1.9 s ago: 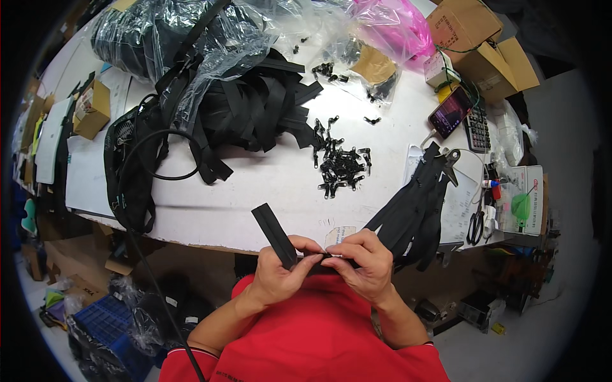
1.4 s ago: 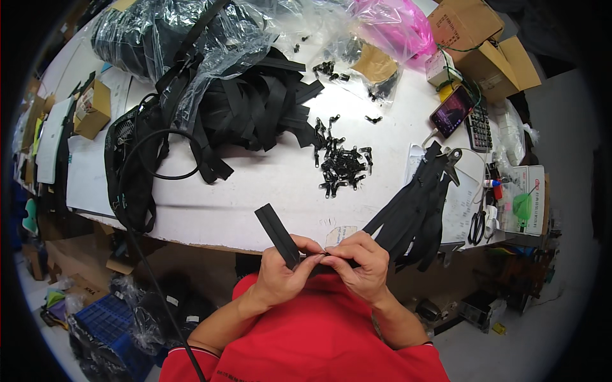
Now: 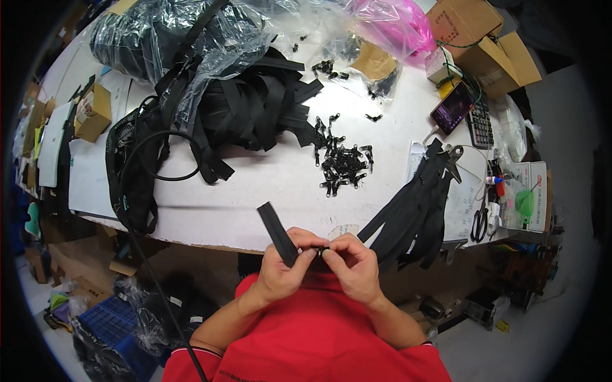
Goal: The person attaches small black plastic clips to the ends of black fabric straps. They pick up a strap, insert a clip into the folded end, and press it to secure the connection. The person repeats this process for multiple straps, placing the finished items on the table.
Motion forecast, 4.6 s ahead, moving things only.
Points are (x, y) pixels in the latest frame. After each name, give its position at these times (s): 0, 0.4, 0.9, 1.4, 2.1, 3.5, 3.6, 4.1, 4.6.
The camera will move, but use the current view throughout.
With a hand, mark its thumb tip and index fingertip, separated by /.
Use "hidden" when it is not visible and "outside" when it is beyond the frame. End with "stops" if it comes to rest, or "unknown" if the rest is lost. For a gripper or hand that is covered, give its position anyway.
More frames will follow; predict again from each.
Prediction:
black fabric strap: (321, 260) (325, 254) (322, 259) (324, 257) (414, 209) hidden hidden hidden hidden
black fabric strap: (281, 239) (280, 244) (276, 254) (270, 248) (310, 242) (328, 262) (328, 262) (316, 253) (325, 257)
small black clip: hidden hidden hidden hidden hidden hidden hidden (341, 187) (356, 235)
left hand: (312, 249)/(322, 245) (313, 252)/(321, 242) (309, 252)/(317, 247) (310, 251)/(313, 243) (319, 254)/(340, 255) (324, 253)/(326, 241) (322, 249)/(325, 243) (313, 249)/(315, 246) (320, 254)/(326, 247)
right hand: (326, 253)/(326, 253) (323, 255)/(325, 253) (320, 259)/(325, 256) (322, 251)/(327, 245) (423, 203)/(432, 190) (337, 252)/(336, 242) (333, 248)/(332, 240) (351, 192)/(350, 184) (360, 238)/(356, 227)

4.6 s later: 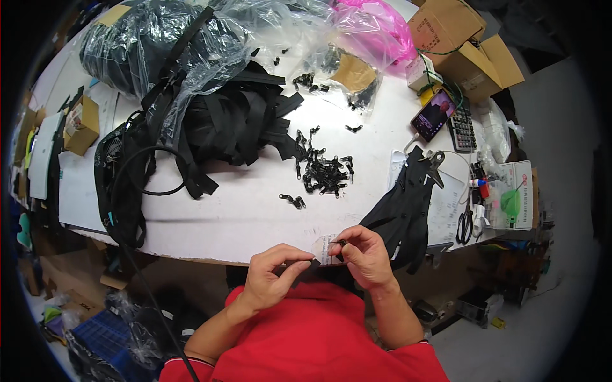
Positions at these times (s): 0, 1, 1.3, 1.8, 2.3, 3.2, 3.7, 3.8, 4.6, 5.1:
small black clip: (339, 244) (325, 265) (323, 264) (329, 266) (317, 263) (310, 259) (306, 262) (306, 257) hidden hidden
left hand: (305, 264)/(310, 257) (313, 268)/(314, 258) (313, 270)/(312, 258) (308, 264)/(318, 255) (305, 264)/(315, 255) (301, 263)/(308, 253) (299, 264)/(302, 260) (300, 264)/(301, 260) (318, 259)/(316, 242) (343, 247)/(339, 235)
right hand: (344, 247)/(339, 237) (327, 267)/(335, 257) (324, 271)/(331, 261) (324, 275)/(331, 262) (317, 271)/(319, 269) (309, 266)/(315, 264) (309, 263)/(317, 258) (309, 266)/(316, 260) (411, 202)/(445, 200) (382, 198)/(415, 184)

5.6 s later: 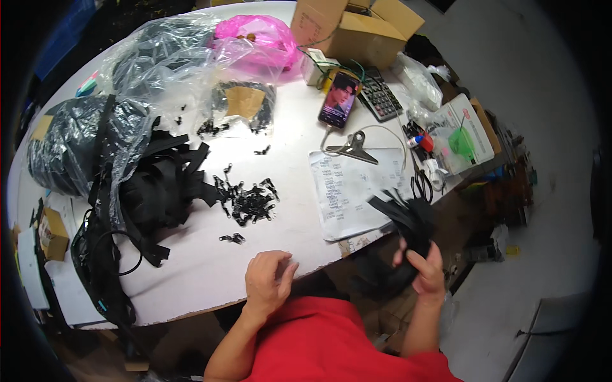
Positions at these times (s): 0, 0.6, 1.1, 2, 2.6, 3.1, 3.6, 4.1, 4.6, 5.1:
bundle of black straps with clips: (409, 239) (393, 259) hidden hidden hidden hidden hidden hidden hidden hidden
large bunch of black straps: hidden hidden hidden hidden (167, 155) (179, 166) (247, 199) (222, 269) (253, 298) (250, 273)
left hand: (294, 264)/(288, 257) (285, 264)/(282, 259) (287, 263)/(283, 258) (263, 297)/(256, 293) (252, 289)/(251, 286) (184, 238)/(233, 210) (191, 176)/(213, 162) (205, 244)/(219, 241) (246, 279)/(263, 274) (261, 263)/(261, 255)
right hand: (409, 252)/(410, 232) (405, 240)/(404, 238) (401, 248)/(402, 247) (156, 202)/(181, 163) (140, 154)/(154, 133) (207, 171)/(195, 129) (311, 225)/(296, 175) (329, 153)/(332, 137) (242, 206)/(233, 213) (299, 316)/(299, 298)

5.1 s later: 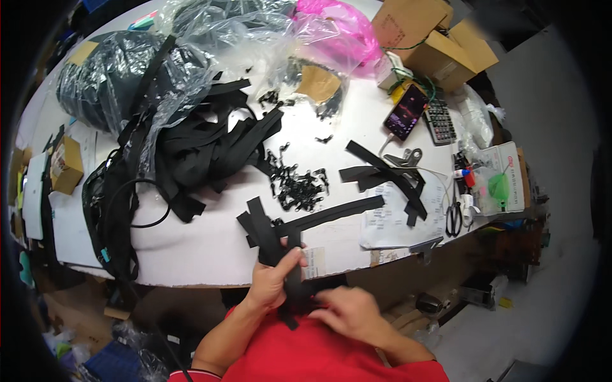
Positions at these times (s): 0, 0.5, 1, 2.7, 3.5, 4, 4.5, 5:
large bunch of black straps: (280, 260) (276, 278) (249, 293) (323, 292) (327, 301) (301, 281) (314, 285) (305, 279)
black fabric strap: (330, 214) (330, 214) (330, 214) (317, 255) hidden hidden hidden hidden
black fabric strap: hidden hidden hidden hidden (350, 274) (409, 244) hidden hidden
left hand: (295, 252)/(297, 244) (251, 287)/(282, 271) (246, 277)/(265, 271) (331, 284)/(344, 283) (343, 304)/(352, 313) (312, 266)/(329, 272) (328, 289)/(339, 292) (314, 269)/(328, 278)
right hand: (315, 313)/(321, 296) (271, 304)/(271, 314) (315, 244)/(316, 236) (319, 239)/(315, 225) (330, 239)/(315, 236) (488, 252)/(487, 244) (358, 220)/(361, 209) (382, 171)/(378, 165)

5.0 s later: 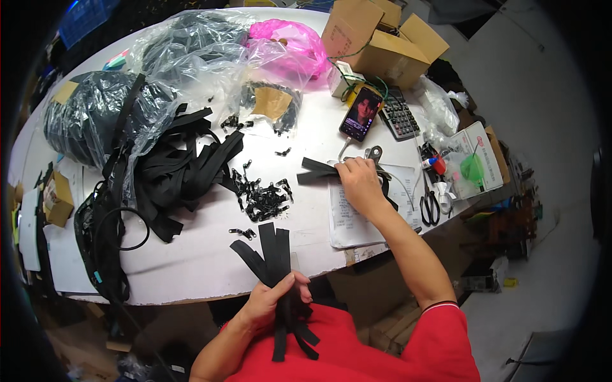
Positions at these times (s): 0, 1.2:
large bunch of black straps: (282, 285) (275, 271)
small bunch of black straps: (349, 174) (306, 253)
left hand: (289, 274)/(304, 281) (281, 261)/(290, 249)
right hand: (345, 175)/(340, 169) (301, 254)/(297, 252)

